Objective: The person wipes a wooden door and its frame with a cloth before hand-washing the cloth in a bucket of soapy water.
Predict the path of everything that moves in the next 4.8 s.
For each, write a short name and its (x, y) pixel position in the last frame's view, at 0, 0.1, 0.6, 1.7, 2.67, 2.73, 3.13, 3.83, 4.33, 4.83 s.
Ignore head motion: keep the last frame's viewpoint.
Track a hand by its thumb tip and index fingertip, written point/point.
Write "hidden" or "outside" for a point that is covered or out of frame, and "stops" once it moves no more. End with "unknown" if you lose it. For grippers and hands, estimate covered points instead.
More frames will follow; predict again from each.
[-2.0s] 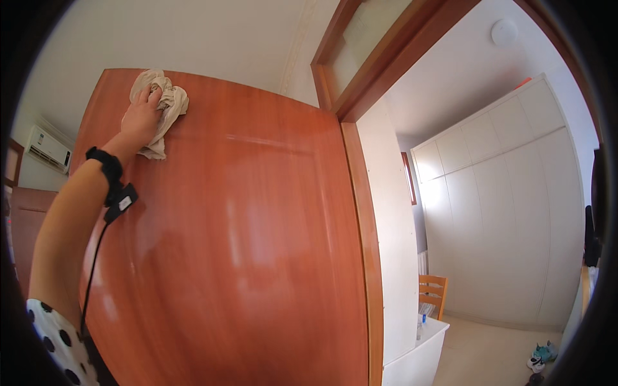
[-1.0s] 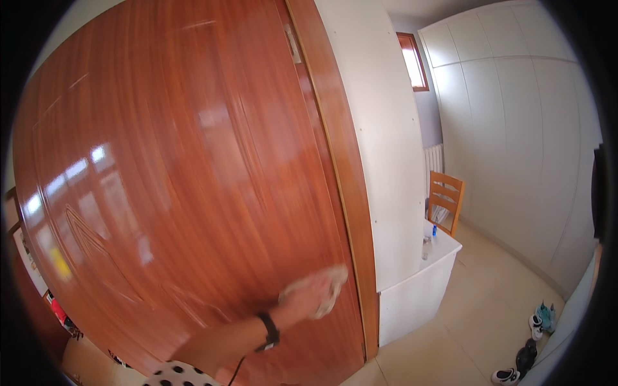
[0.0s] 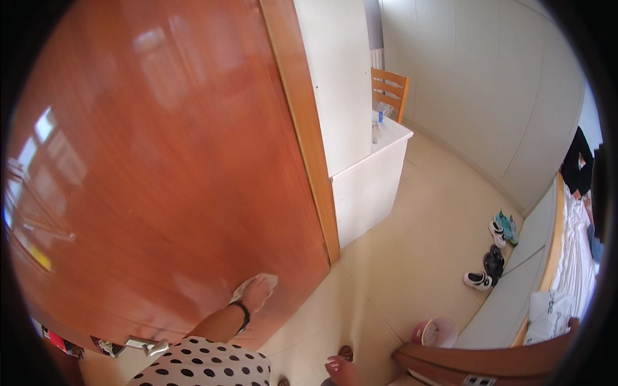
beige cleaning cloth: (257, 289) (238, 302) (161, 199) (246, 298) (227, 375) (223, 380) (187, 316) (221, 317) (219, 304) (282, 272)
glossy reddish wooden door: (164, 174) (164, 174) (164, 174) (164, 174) (164, 174) (164, 174) (164, 174) (209, 207) (242, 228) (260, 221)
left hand: (262, 285)/(265, 278) (250, 294)/(255, 288) (163, 223)/(164, 201) (264, 299)/(269, 292) (229, 368)/(230, 366) (221, 371)/(224, 368) (180, 319)/(185, 309) (216, 318)/(212, 319) (219, 300)/(217, 305) (277, 276)/(281, 276)
right hand: (326, 364)/(328, 359) (318, 368)/(321, 362) outside/(255, 384) outside outside/(281, 380) (257, 375)/(258, 368) (178, 325)/(170, 310) (164, 306)/(164, 297) (168, 266)/(163, 258) (153, 231)/(148, 232)

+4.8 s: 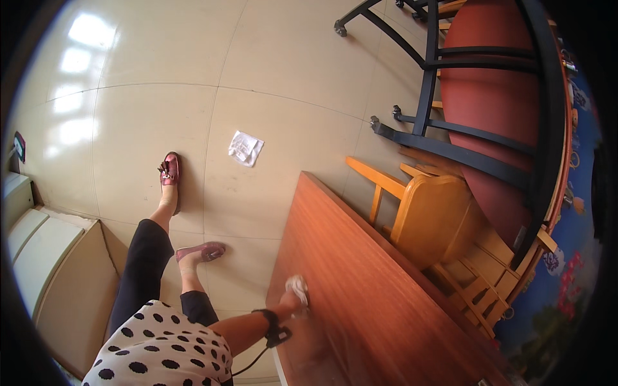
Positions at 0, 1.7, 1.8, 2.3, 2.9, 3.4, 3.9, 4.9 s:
beige cleaning cloth: (297, 294) (340, 336) outside hidden hidden hidden hidden outside
glossy reddish wooden door: (367, 309) outside outside hidden hidden hidden hidden hidden
left hand: (299, 285)/(296, 281) (341, 350)/(350, 333) outside unknown

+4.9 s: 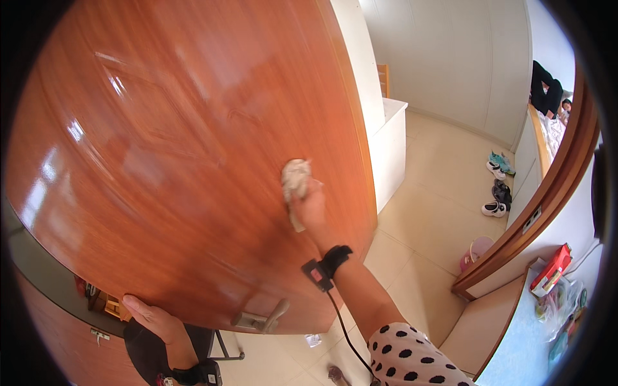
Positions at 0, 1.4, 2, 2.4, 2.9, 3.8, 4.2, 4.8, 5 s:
beige cleaning cloth: (296, 185) (364, 356) (420, 313) (413, 191) (357, 28) outside outside (343, 68) outside
glossy reddish wooden door: (198, 159) (234, 180) (186, 56) stops
left hand: (124, 300)/(125, 281) (120, 277)/(118, 267) (422, 328)/(432, 304) (389, 232)/(384, 214) (371, 22)/(367, 22) outside outside (350, 70)/(351, 56) outside
right hand: (294, 194)/(299, 180) (353, 351)/(354, 349) (418, 316)/(406, 311) (436, 271)/(432, 268) (438, 223)/(431, 222) (421, 146)/(414, 148) (428, 150)/(420, 153) (459, 168)/(451, 170) (462, 176)/(454, 178)

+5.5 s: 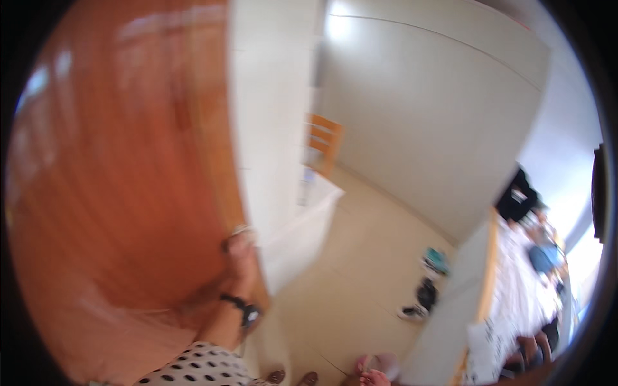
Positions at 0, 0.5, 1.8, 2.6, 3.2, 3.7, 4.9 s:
beige cleaning cloth: (239, 241) (469, 350) hidden outside outside outside outside
left hand: (252, 244)/(247, 236) (461, 357)/(485, 343) unknown
right hand: (370, 373)/(367, 372) outside outside outside outside outside unknown

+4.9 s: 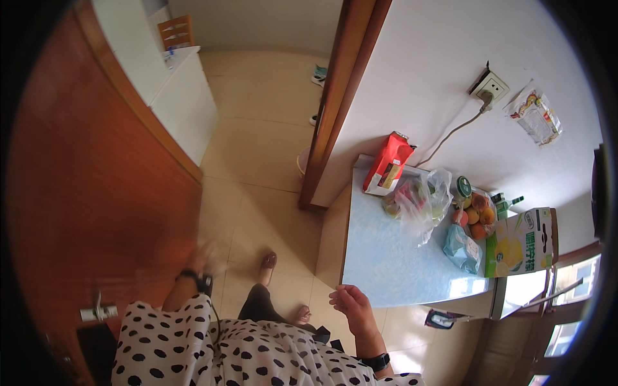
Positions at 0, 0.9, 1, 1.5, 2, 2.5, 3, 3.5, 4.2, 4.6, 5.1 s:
beige cleaning cloth: (206, 259) (245, 296) (261, 277) (305, 189) (325, 191) (305, 201) (339, 177) (252, 295) (221, 353) (210, 377) outside
left hand: (207, 247)/(210, 246) (236, 297)/(234, 286) (257, 279)/(254, 266) (308, 194)/(306, 189) (322, 189)/(319, 186) (310, 200)/(308, 195) (341, 184)/(341, 176) (255, 296)/(251, 295) (221, 358)/(215, 354) (213, 380)/(206, 375) outside
right hand: (344, 290)/(338, 289) (372, 278)/(380, 264) (386, 276)/(397, 260) (394, 283)/(405, 256) (423, 265)/(416, 270) (415, 261)/(413, 266) (409, 261)/(410, 263) (391, 264)/(405, 239) (304, 291)/(297, 275) (276, 326)/(258, 312) (214, 333)/(202, 320)

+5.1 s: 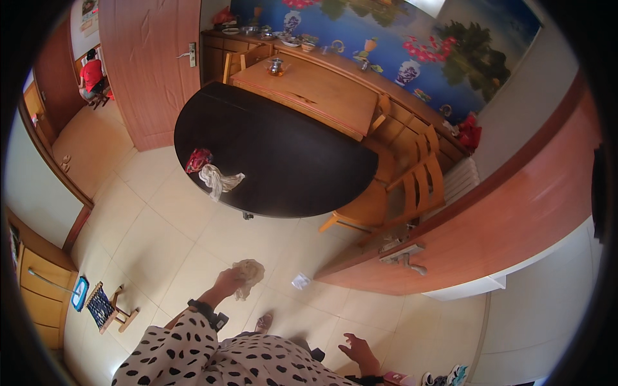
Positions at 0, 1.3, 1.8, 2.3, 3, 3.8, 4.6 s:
beige cleaning cloth: (247, 277) (206, 180) (262, 186) (236, 196) (220, 181) stops
glossy reddish wooden door: (492, 222) (492, 222) (492, 222) (492, 222) (492, 219) (480, 192) (491, 187)
left hand: (247, 279)/(244, 276) (210, 210)/(212, 183) (251, 203)/(266, 194) (222, 209)/(236, 207) (219, 192)/(231, 179) (215, 191)/(227, 178) (221, 188)/(229, 179)
right hand: (337, 347)/(345, 335) (312, 288)/(319, 289) (254, 308)/(263, 311) (274, 312)/(282, 314) (390, 279)/(407, 273) (392, 238)/(403, 237) (392, 233)/(404, 228)

